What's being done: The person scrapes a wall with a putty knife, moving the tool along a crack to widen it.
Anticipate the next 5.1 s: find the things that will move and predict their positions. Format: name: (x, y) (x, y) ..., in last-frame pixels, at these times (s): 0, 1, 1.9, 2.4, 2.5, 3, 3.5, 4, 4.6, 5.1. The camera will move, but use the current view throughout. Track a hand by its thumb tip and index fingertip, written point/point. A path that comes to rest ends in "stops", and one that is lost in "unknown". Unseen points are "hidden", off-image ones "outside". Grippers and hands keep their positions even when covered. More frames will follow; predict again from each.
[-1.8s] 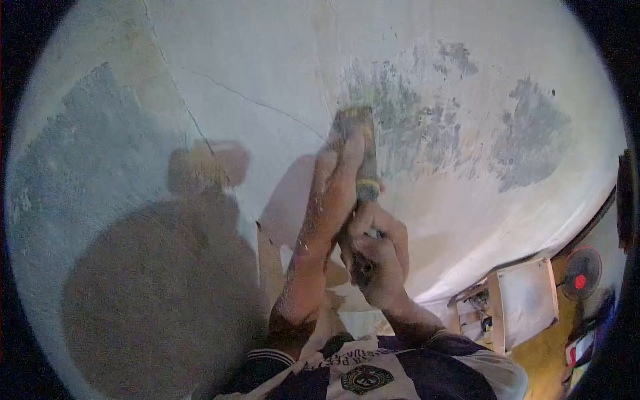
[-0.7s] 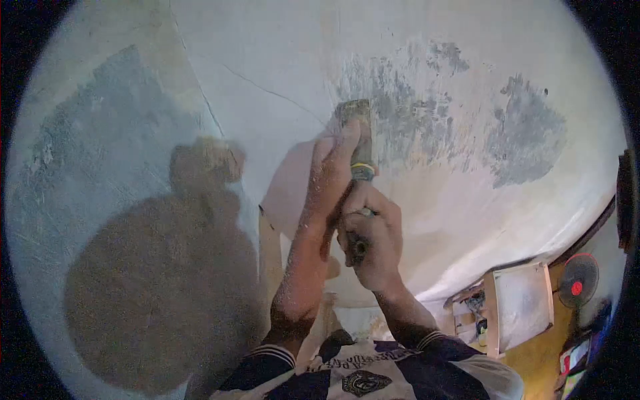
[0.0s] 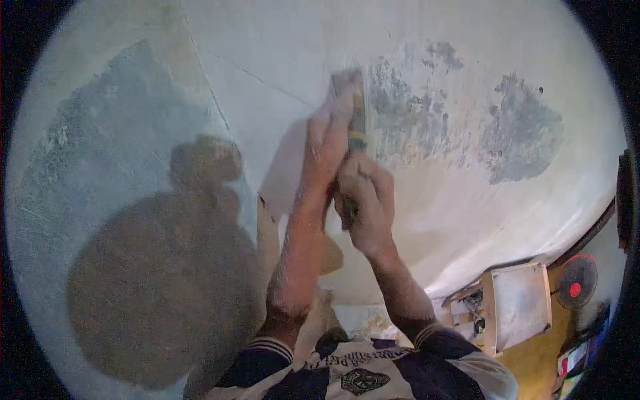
putty knife with green and yellow handle: (357, 136) (359, 141) (387, 214) (405, 202) (411, 202) (382, 218) (376, 201) (374, 207) (372, 210) (369, 211)
left hand: (350, 104)/(355, 121) (346, 95)/(355, 110) (382, 185)/(374, 205) (393, 189)/(392, 190) (396, 194)/(395, 192) (376, 207)/(392, 222) (366, 188)/(381, 204) (372, 186)/(380, 206) (367, 190)/(377, 204) (365, 187)/(374, 211)
right hand: (352, 184)/(351, 199) (353, 178)/(350, 195) (382, 239)/(393, 227) (406, 221)/(403, 214) (404, 220)/(404, 213) (378, 233)/(372, 238) (370, 216)/(365, 209) (368, 219)/(364, 207) (365, 224)/(364, 212) (365, 221)/(359, 217)

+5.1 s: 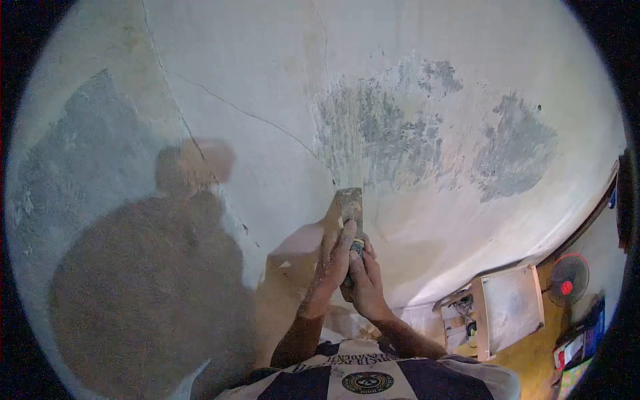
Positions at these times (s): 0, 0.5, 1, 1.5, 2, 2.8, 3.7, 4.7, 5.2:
putty knife with green and yellow handle: (357, 241) (359, 223) (368, 238) (378, 231) (379, 227) (379, 232) (374, 235) (360, 239) (362, 242)
left hand: (353, 218)/(362, 241) (350, 206)/(359, 208) (365, 217)/(373, 232) (377, 211)/(388, 232) (376, 203)/(386, 235) (377, 206)/(385, 233) (371, 207)/(378, 212) (355, 217)/(365, 231) (359, 218)/(368, 242)
right hand: (353, 251)/(346, 245) (355, 242)/(349, 231) (365, 244)/(356, 244) (370, 248)/(369, 233) (374, 241)/(365, 239) (373, 245)/(370, 228) (371, 243)/(370, 227) (357, 250)/(355, 234) (358, 252)/(355, 239)

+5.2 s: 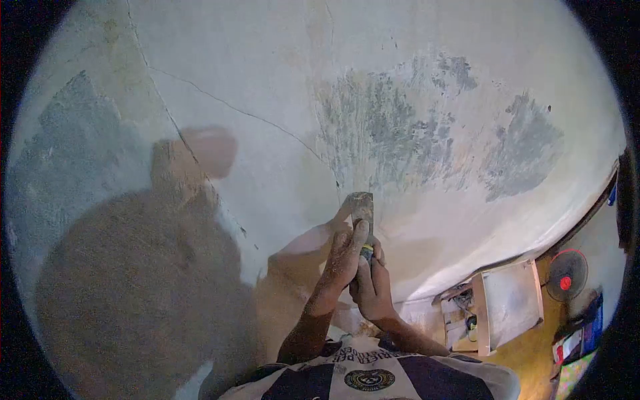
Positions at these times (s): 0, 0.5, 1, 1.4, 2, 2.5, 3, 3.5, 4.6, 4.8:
left hand: (364, 221)/(374, 245) (361, 224)/(370, 246) (363, 217)/(375, 241) (363, 223)/(373, 242) (363, 228)/(369, 241) (366, 213)/(370, 225) (360, 221)/(363, 225) stops
right hand: (364, 256)/(360, 242) (361, 258)/(363, 240) (363, 259)/(364, 242) (361, 259)/(362, 245) (358, 266)/(355, 248) (361, 259)/(357, 239) (357, 262)/(354, 246) (356, 265)/(352, 248) (353, 265)/(358, 240) (352, 257)/(356, 233)

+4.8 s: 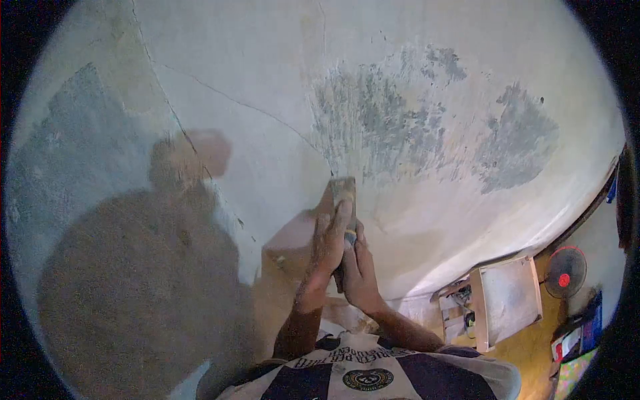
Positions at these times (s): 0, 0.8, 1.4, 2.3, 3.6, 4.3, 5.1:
putty knife with green and yellow handle: (349, 233) (350, 242) (350, 239) (351, 236) (365, 219) (354, 220) (343, 202)
left hand: (350, 202)/(355, 214) (347, 208)/(356, 216) (345, 205)/(357, 217) (349, 203)/(354, 215) (359, 186)/(373, 214) (345, 200)/(363, 209) (337, 176)/(357, 192)
right hand: (347, 247)/(351, 224) (348, 251)/(355, 228) (346, 248)/(345, 227) (347, 249)/(351, 226) (359, 239)/(353, 227) (357, 254)/(368, 215) (365, 209)/(340, 223)

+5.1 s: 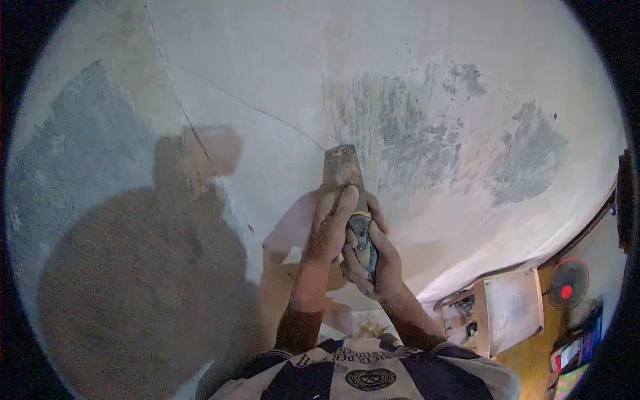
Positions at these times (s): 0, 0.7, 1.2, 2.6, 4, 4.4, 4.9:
putty knife with green and yellow handle: (358, 215) (363, 227) (357, 224) (344, 220) (344, 213) (349, 220) (351, 206)
left hand: (354, 188)/(372, 205) (356, 195)/(372, 214) (349, 182)/(367, 209) (336, 168)/(350, 186) (339, 153)/(349, 183) (343, 157)/(355, 184) (346, 148)/(357, 177)
right hand: (379, 222)/(354, 235) (376, 239)/(375, 211) (376, 233)/(348, 237) (360, 231)/(332, 247) (359, 227)/(330, 245) (361, 225)/(331, 244) (365, 221)/(333, 241)

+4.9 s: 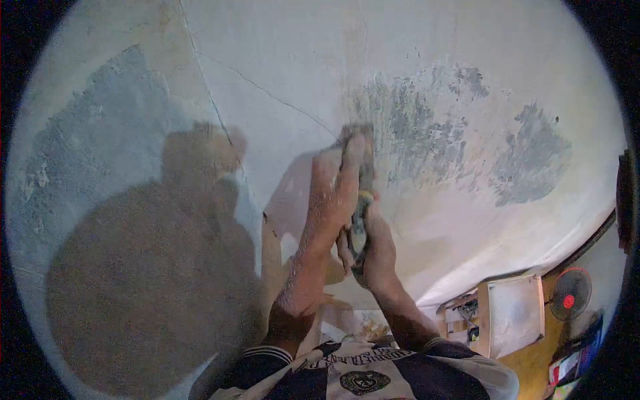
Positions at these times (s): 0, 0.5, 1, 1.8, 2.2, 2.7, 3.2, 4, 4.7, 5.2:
putty knife with green and yellow handle: (364, 193) (359, 173) (361, 175) (368, 180) (367, 166) (371, 156) (377, 179) (375, 153) (355, 211) (359, 215)
left hand: (361, 139)/(370, 167) (352, 123)/(363, 152) (358, 119)/(363, 150) (363, 121)/(370, 154) (367, 105)/(373, 144) (372, 88)/(381, 131) (367, 113)/(377, 148) (369, 101)/(380, 136) (343, 214)/(364, 215) (350, 213)/(365, 218)
right hand: (376, 207)/(345, 225) (370, 187)/(340, 207) (373, 189)/(342, 205) (383, 191)/(352, 213) (386, 177)/(351, 201) (390, 169)/(357, 190) (394, 185)/(363, 208) (392, 166)/(356, 187) (358, 227)/(345, 226) (364, 226)/(348, 228)

